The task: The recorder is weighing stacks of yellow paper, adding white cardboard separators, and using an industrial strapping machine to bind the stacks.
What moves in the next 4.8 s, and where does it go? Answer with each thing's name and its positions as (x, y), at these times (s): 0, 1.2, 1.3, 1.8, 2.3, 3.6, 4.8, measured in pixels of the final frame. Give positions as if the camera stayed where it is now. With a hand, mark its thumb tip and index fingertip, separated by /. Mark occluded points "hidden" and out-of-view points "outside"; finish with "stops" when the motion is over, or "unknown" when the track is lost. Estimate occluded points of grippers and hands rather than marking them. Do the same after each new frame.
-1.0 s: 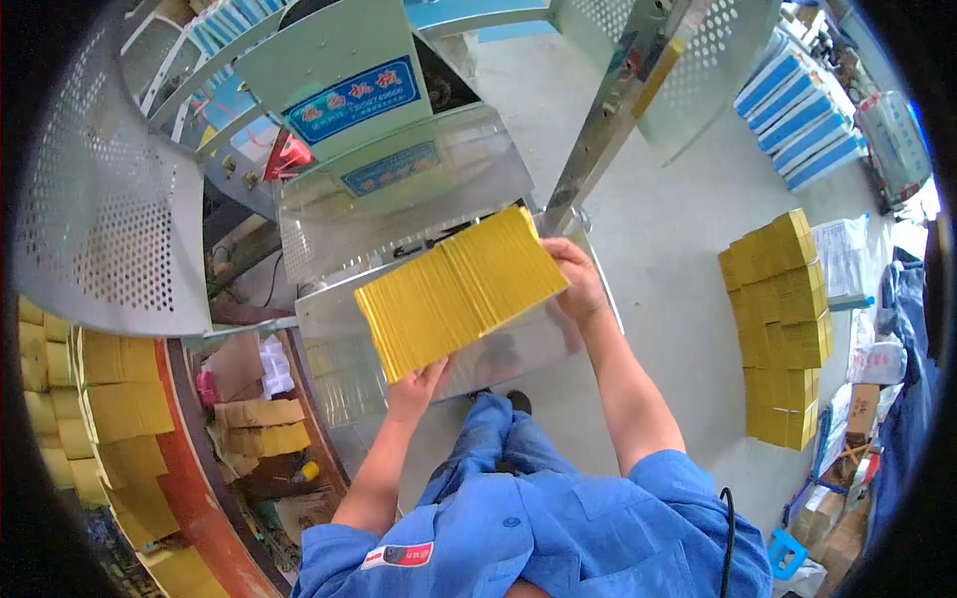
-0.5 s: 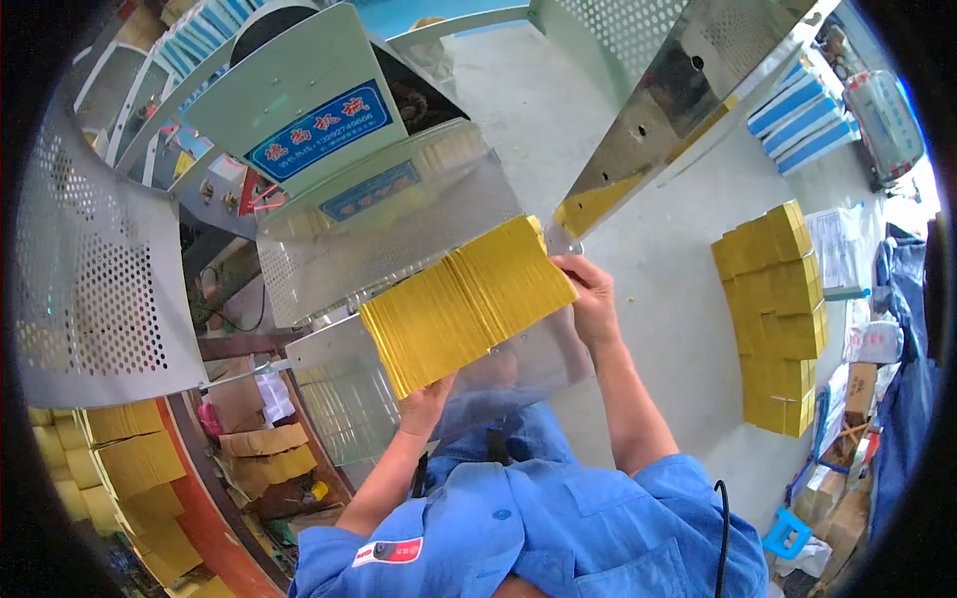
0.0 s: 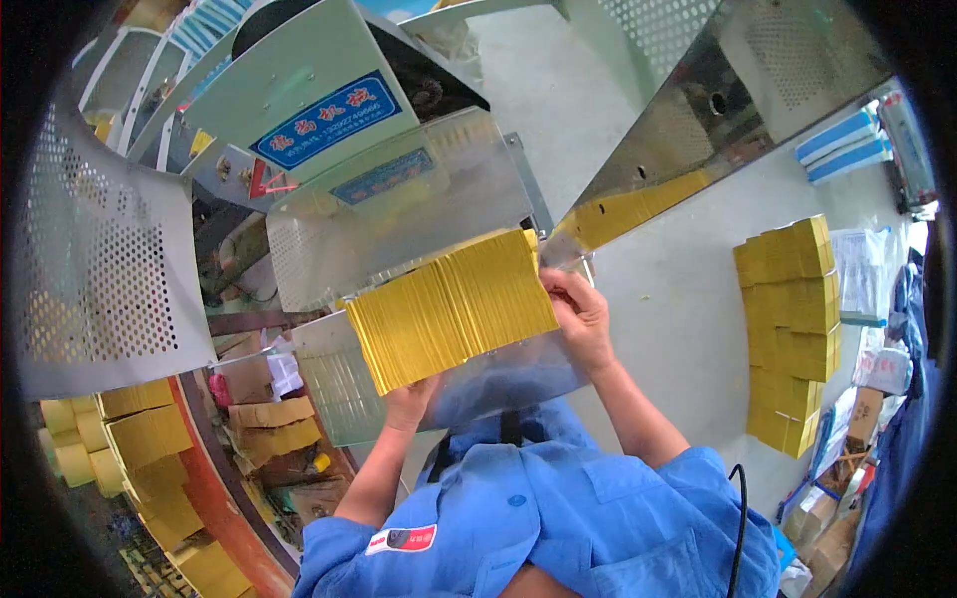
stack of yellow paper: (452, 309) (424, 325) (424, 324) (426, 322) (432, 321) (484, 289) (479, 291)
left hand: (440, 369)/(427, 356) (402, 377)/(387, 368) (400, 377)/(387, 364) (399, 377)/(387, 364) (400, 378)/(391, 363) (441, 354)/(412, 309) (411, 371)/(361, 307)
right hand: (552, 298)/(542, 280) (518, 302)/(517, 272) (518, 298)/(517, 279) (517, 296)/(512, 260) (526, 296)/(521, 262) (606, 277)/(587, 260) (589, 283)/(580, 271)

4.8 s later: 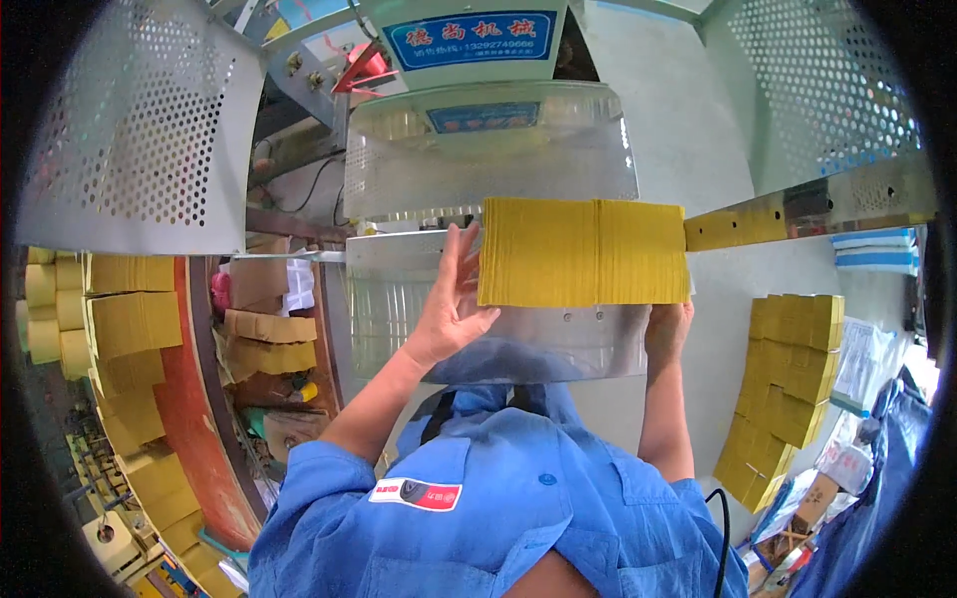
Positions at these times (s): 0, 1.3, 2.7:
stack of yellow paper: (583, 253) (520, 303) (520, 305)
left hand: (501, 311)/(468, 228) (438, 289)/(437, 289) (426, 286)/(426, 287)
right hand: (672, 281)/(663, 267) (609, 322)/(597, 300) (609, 330)/(601, 306)

